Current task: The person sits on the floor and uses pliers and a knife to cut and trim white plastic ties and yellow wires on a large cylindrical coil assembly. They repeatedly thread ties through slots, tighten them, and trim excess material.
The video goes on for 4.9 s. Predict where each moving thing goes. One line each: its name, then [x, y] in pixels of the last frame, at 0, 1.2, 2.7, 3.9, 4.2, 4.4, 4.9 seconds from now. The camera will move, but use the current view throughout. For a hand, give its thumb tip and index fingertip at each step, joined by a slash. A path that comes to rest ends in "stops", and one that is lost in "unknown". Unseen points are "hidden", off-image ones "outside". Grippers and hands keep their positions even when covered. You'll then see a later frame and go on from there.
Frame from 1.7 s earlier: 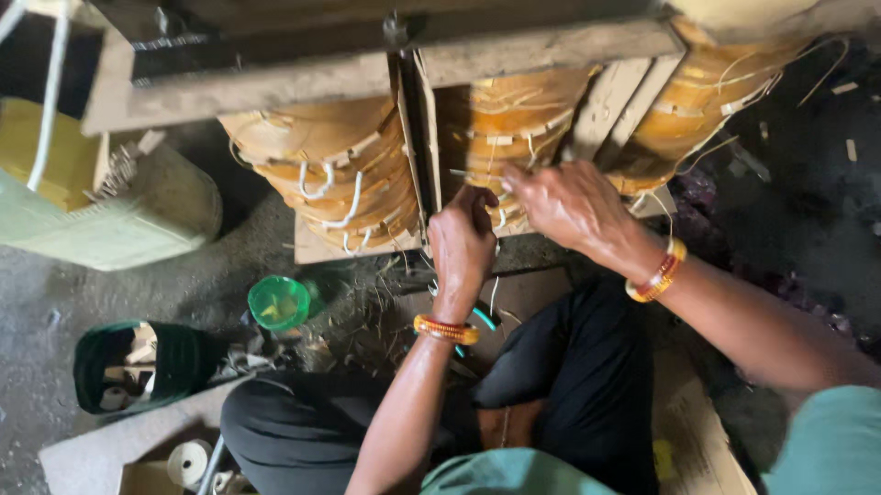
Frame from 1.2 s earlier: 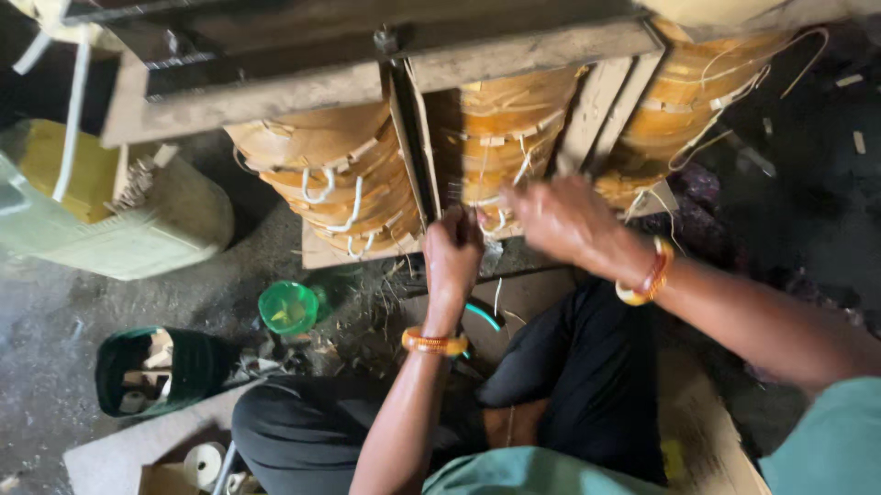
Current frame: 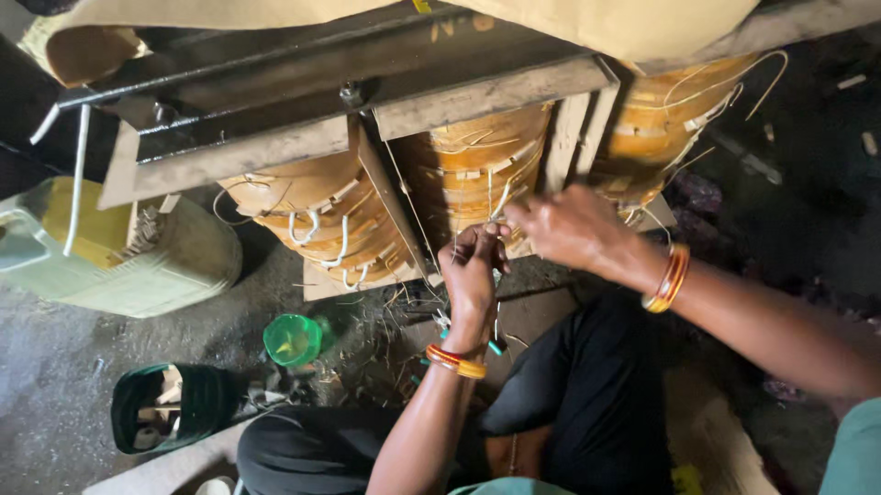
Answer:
small knife: [501, 220] hidden [515, 364] stops
teal-handled cutting pliers: [490, 345] [490, 345] [446, 400] [460, 435] [440, 441] [444, 437] [443, 404]
long white plastic sleeving: hidden [414, 489] [403, 479] [385, 477] [384, 480] [384, 476] [395, 489]
short white sleeve piece: hidden hidden [419, 351] [379, 324] [381, 324] [384, 322] [369, 329]
left hand: [490, 224]/[504, 231] [452, 283]/[453, 252] [424, 405]/[428, 381] [408, 369]/[402, 337] [410, 367]/[403, 335] [411, 366]/[405, 334] [398, 366]/[397, 346]
right hand: [534, 206]/[524, 195] [534, 343]/[514, 329] [450, 417]/[461, 420] [462, 453]/[465, 443] [445, 459]/[447, 452] [448, 456]/[452, 447] [443, 411]/[439, 383]

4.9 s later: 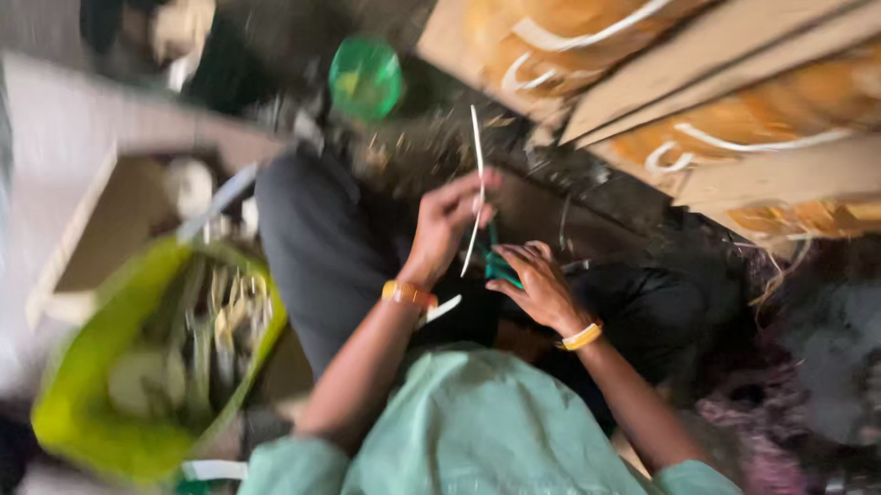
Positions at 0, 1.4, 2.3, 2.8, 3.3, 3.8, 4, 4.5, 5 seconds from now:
teal-handled cutting pliers: [501, 271] [586, 290] stops
short white sleeve piece: [478, 144] [658, 208] [808, 101] [810, 100] [810, 102] [805, 99] [807, 104] [813, 100] [813, 100]
short white sleeve piece: [471, 245] [624, 187] hidden hidden [661, 191] [656, 194] [654, 195] [615, 210] [660, 227]
left hand: [483, 206]/[493, 185] [725, 130]/[732, 115] [778, 111]/[759, 121] [785, 105]/[766, 100] [775, 101]/[748, 117] [786, 89]/[770, 104] [772, 96]/[759, 121] [724, 94]/[730, 116] [754, 113]/[764, 115]
right hand: [491, 275]/[497, 246] [653, 199]/[658, 174] [732, 158]/[708, 148] [719, 179]/[701, 170] [732, 175]/[715, 176] [727, 171]/[709, 175] [727, 174]/[707, 176] [675, 187]/[674, 178] [698, 213]/[702, 200]

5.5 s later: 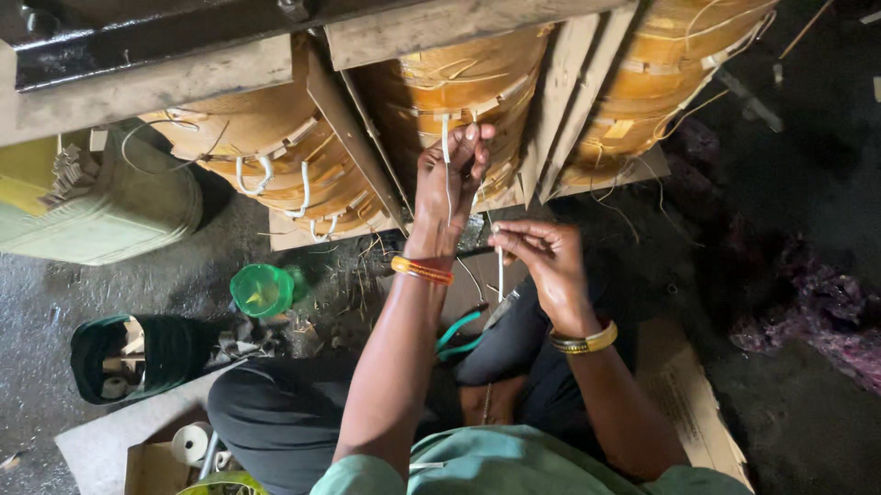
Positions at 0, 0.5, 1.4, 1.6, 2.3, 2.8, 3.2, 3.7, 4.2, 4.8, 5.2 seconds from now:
short white sleeve piece: [500, 268] [499, 277] [495, 190] [493, 194] [497, 173] [493, 167] [494, 168] [487, 161] [478, 129] [470, 125] [470, 130]
left hand: [472, 132]/[487, 134] [476, 132]/[491, 133] [478, 131]/[489, 126] [482, 132]/[485, 133] [486, 140]/[486, 122] [480, 136]/[493, 139] [481, 135]/[500, 142] [473, 122]/[490, 129] [474, 158]/[464, 160] [463, 126]/[458, 123] [438, 161]/[455, 145]
right hand: [504, 239]/[500, 227] [496, 246]/[493, 234] [487, 143]/[503, 139] [487, 162]/[489, 155] [500, 171]/[489, 186] [515, 197]/[505, 204] [519, 198]/[508, 208] [501, 203]/[486, 208] [489, 176]/[479, 174] [480, 160]/[472, 154] [474, 165]/[468, 154]

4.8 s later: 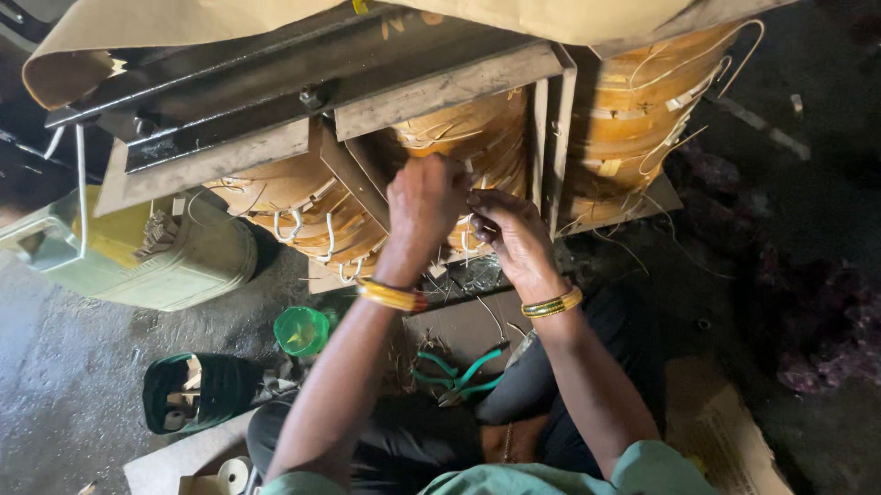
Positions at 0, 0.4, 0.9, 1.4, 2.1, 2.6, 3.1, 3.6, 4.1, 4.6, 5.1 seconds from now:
short white sleeve piece: [469, 175] [470, 179] [465, 178] [469, 176] [470, 176] [471, 175] [475, 174] [477, 171] [480, 170] stops
left hand: [461, 176]/[457, 174] [438, 206]/[451, 191] [432, 202]/[433, 199] [453, 192]/[462, 182] [444, 189]/[460, 178] [445, 187]/[462, 175] [451, 191]/[468, 171] [449, 188]/[467, 170] [460, 189]/[469, 174] [457, 186]/[472, 161] [466, 188]/[468, 163]
right hand: [480, 204]/[474, 199] [475, 208]/[470, 199] [464, 203]/[458, 201] [468, 197]/[460, 205] [469, 201]/[470, 194] [479, 206]/[485, 197] [489, 202]/[496, 193] [490, 202]/[491, 208] [479, 196]/[480, 201] [485, 185]/[476, 200] [487, 183]/[484, 188]

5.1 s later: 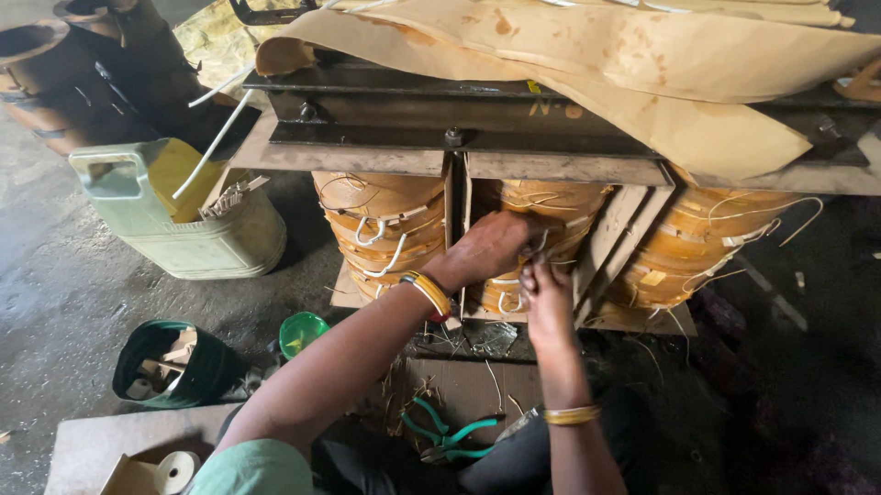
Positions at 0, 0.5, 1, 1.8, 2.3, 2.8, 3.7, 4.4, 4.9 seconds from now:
teal-handled cutting pliers: [463, 441] [463, 441] [463, 441] [463, 441] [448, 447] [504, 312] [468, 374] [485, 377] [513, 374]
right hand: [538, 256]/[532, 260] [527, 265]/[532, 260] [524, 269]/[535, 266] [539, 267]/[532, 284] [464, 451]/[456, 423] [478, 325]/[479, 312] [449, 377]/[450, 389] [472, 397]/[485, 371] [466, 431]/[465, 427]

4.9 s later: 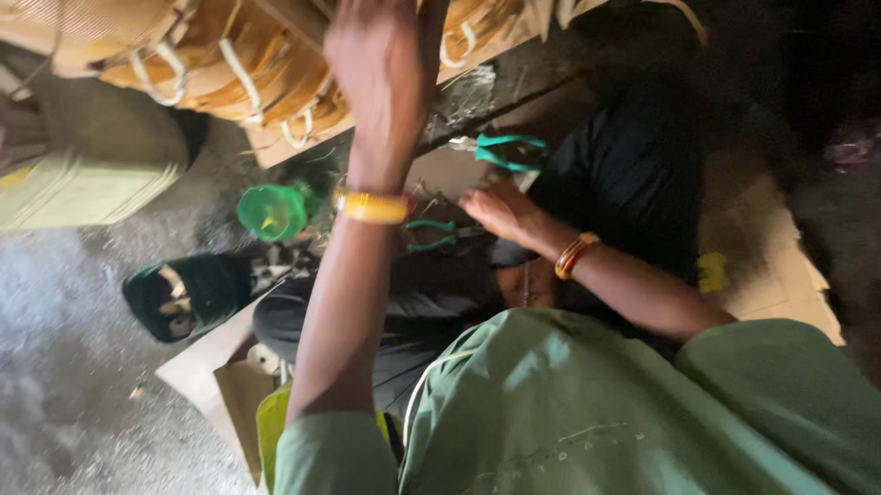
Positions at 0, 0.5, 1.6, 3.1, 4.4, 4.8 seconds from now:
small knife: hidden hidden [708, 171] outside [730, 77] [800, 72]
left hand: [434, 9]/outside [498, 122]/[507, 95] outside outside outside [592, 114]/[586, 138]
right hand: [480, 211]/[477, 208] [495, 171]/[490, 167] [719, 141]/[699, 140] outside [742, 84]/[737, 79] [782, 94]/[763, 105]

